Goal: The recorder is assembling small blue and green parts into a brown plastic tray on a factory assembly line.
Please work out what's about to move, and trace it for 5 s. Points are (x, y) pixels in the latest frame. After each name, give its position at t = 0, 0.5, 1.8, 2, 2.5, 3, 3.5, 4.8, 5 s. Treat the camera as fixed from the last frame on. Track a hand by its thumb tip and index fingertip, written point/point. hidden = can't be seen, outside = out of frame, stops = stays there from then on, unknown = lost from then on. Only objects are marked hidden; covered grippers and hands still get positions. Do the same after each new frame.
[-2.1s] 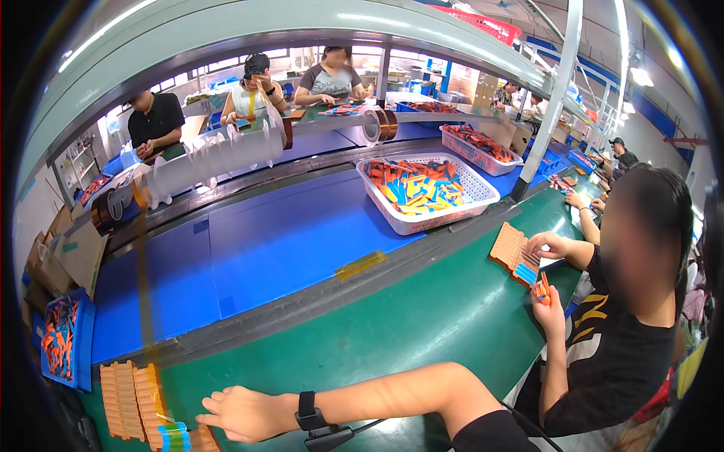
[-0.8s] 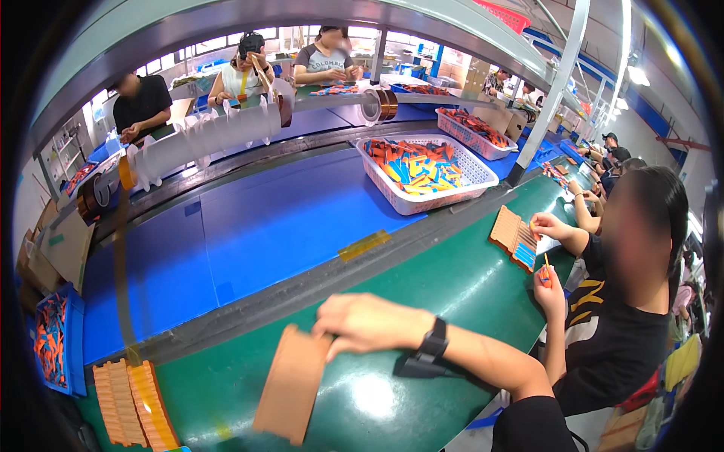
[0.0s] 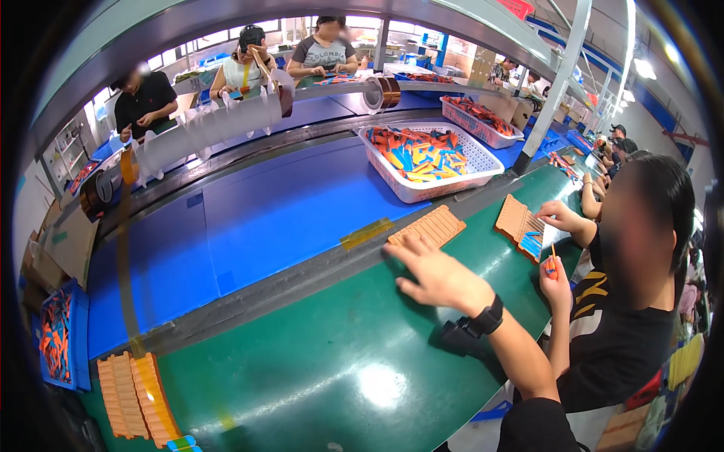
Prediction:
empty brown ridged plastic tray: (429, 231) (462, 206) stops
yellow tape strip with blue parts: (184, 444) (192, 451) (226, 439) (224, 431) (225, 418) (224, 423) (228, 425) (233, 431) (233, 429)
left hand: outside outside (200, 414)/(216, 398) (210, 414)/(221, 401) (213, 411)/(223, 399) (209, 430)/(223, 413) (213, 437)/(222, 414) (216, 425)/(227, 416) (219, 429)/(224, 415)
right hand: (406, 279)/(392, 245) (450, 238)/(430, 214) (288, 391)/(256, 374) (287, 390)/(256, 374) (285, 393)/(256, 376) (284, 393)/(256, 377) (284, 390)/(258, 377) (254, 408)/(223, 402) (259, 413)/(235, 402)

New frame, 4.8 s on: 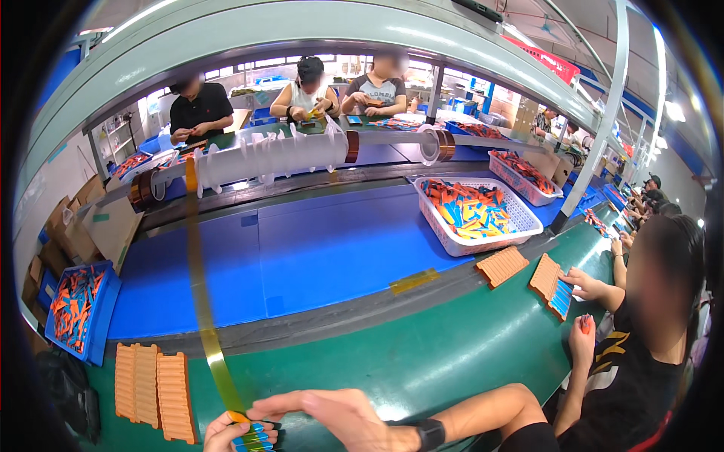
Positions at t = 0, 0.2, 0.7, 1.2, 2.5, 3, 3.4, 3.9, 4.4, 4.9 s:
yellow tape strip with blue parts: (252, 438) (253, 437) (252, 435) (253, 437) outside outside (250, 446) (245, 442) stops
left hand: (237, 430)/(250, 424) (238, 434)/(247, 422) (237, 438)/(246, 416) (236, 425)/(248, 419) (263, 428)/(260, 417) (243, 433)/(250, 421) (251, 428)/(247, 421) (247, 426)/(244, 421) (244, 428)/(242, 426) (233, 416)/(243, 428)
right hand: (305, 421)/(265, 412) (288, 427)/(264, 413) (287, 449)/(289, 440) (285, 448)/(279, 439) (299, 438)/(270, 419) (296, 446)/(268, 431) (290, 444)/(269, 432) (279, 448)/(269, 435) (286, 450)/(265, 434) (288, 448)/(267, 434)

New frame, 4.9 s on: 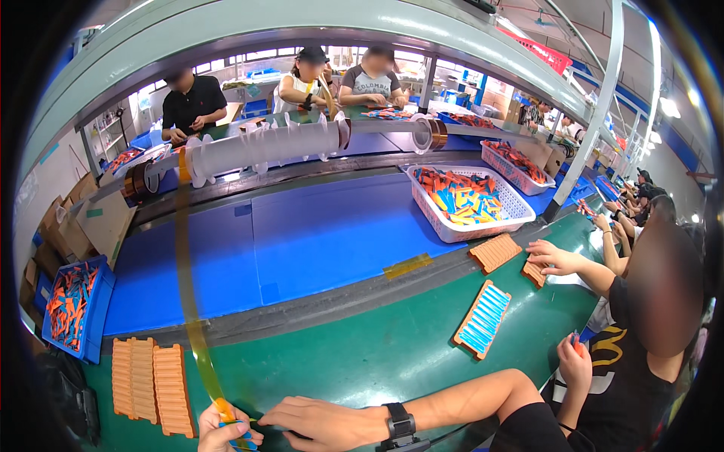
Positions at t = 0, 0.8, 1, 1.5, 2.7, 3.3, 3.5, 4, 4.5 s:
brown plastic tray for blue parts: (482, 320) (482, 320) (482, 320) (482, 320) (482, 320) (482, 320) (482, 320) (413, 347) (314, 364)
yellow tape strip with blue parts: (240, 438) (235, 429) (235, 432) (240, 436) outside outside outside outside outside
left hand: (231, 408)/(241, 419) (231, 406)/(232, 413) (240, 419)/(233, 414) (243, 421)/(242, 418) (242, 430)/(228, 415) (242, 430)/(226, 416) (244, 429)/(229, 415) (247, 427)/(231, 416) (249, 427)/(235, 415)
right hand: (287, 438)/(265, 424) (285, 440)/(266, 422) (296, 423)/(280, 415) (378, 437)/(365, 423) (450, 331)/(456, 324) (471, 281)/(460, 256) (512, 298)/(506, 276) (451, 335)/(437, 287) (370, 351)/(358, 306)

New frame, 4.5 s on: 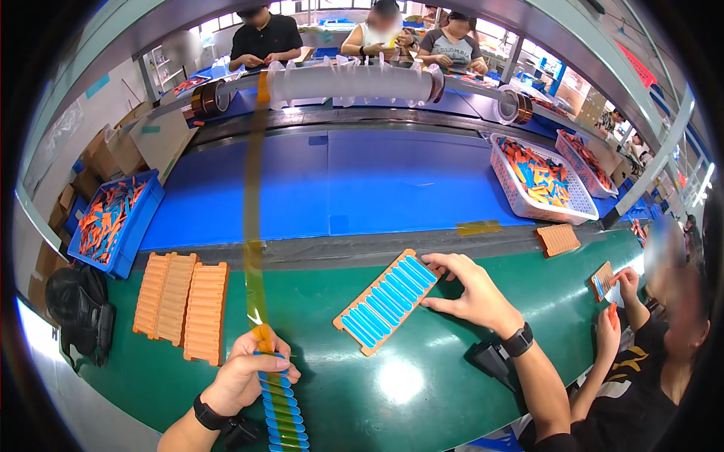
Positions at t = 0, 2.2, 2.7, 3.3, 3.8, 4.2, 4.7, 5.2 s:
brown plastic tray for blue parts: (389, 302) (385, 302) (387, 302) (386, 303) (387, 302) (381, 310) (354, 328) (350, 329)
right hand: (428, 304)/(428, 255) (410, 320)/(374, 312) (412, 322)/(375, 318) (418, 315)/(395, 257) (420, 320)/(438, 257) (403, 342)/(421, 293) (368, 410)/(352, 385) (399, 308)/(378, 256)

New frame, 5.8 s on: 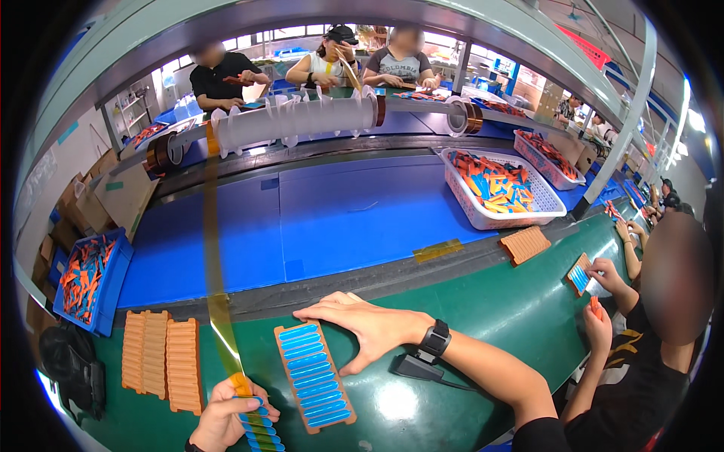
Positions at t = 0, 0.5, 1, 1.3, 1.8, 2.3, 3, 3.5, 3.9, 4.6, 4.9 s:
brown plastic tray for blue parts: (313, 375) (304, 380) (297, 381) (299, 376) (304, 376) (301, 376) (301, 374) (267, 405) (249, 420) (229, 422) (233, 426)
yellow tape strip with blue parts: (258, 429) (262, 439) outside outside outside outside outside (220, 442) (228, 429) (220, 416) (221, 419)
left hand: (255, 401)/(246, 393) (256, 401)/(254, 393) (225, 401)/(233, 400) (206, 415)/(214, 420) (223, 426)/(228, 423) (232, 439)/(234, 434) outside outside outside outside outside
right hand: (347, 371)/(300, 311) (337, 378)/(304, 316) (331, 373)/(316, 318) (334, 361)/(323, 314) (336, 357)/(325, 315) (336, 357)/(326, 316) (333, 359)/(322, 318) (293, 388)/(279, 346) (274, 409)/(259, 368) (260, 427)/(246, 393) (261, 425)/(249, 393)

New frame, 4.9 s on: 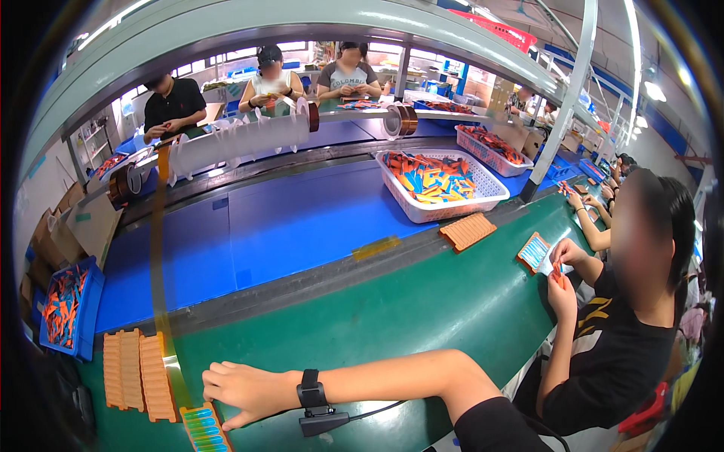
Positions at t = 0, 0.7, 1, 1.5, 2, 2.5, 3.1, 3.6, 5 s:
brown plastic tray for blue parts: (206, 432) (227, 451) (229, 451) outside (227, 451) (210, 449) (210, 449) (210, 449) (202, 410)
yellow tape strip with blue parts: (197, 429) outside outside outside outside outside outside outside (159, 432)
left hand: outside outside outside outside outside outside outside outside (142, 449)/(147, 449)
right hand: (232, 429)/(216, 398) (240, 420)/(217, 394) (241, 418)/(218, 394) (242, 417)/(220, 395) (237, 409)/(220, 393) outside (228, 447)/(226, 444) (202, 394)/(205, 389) outside

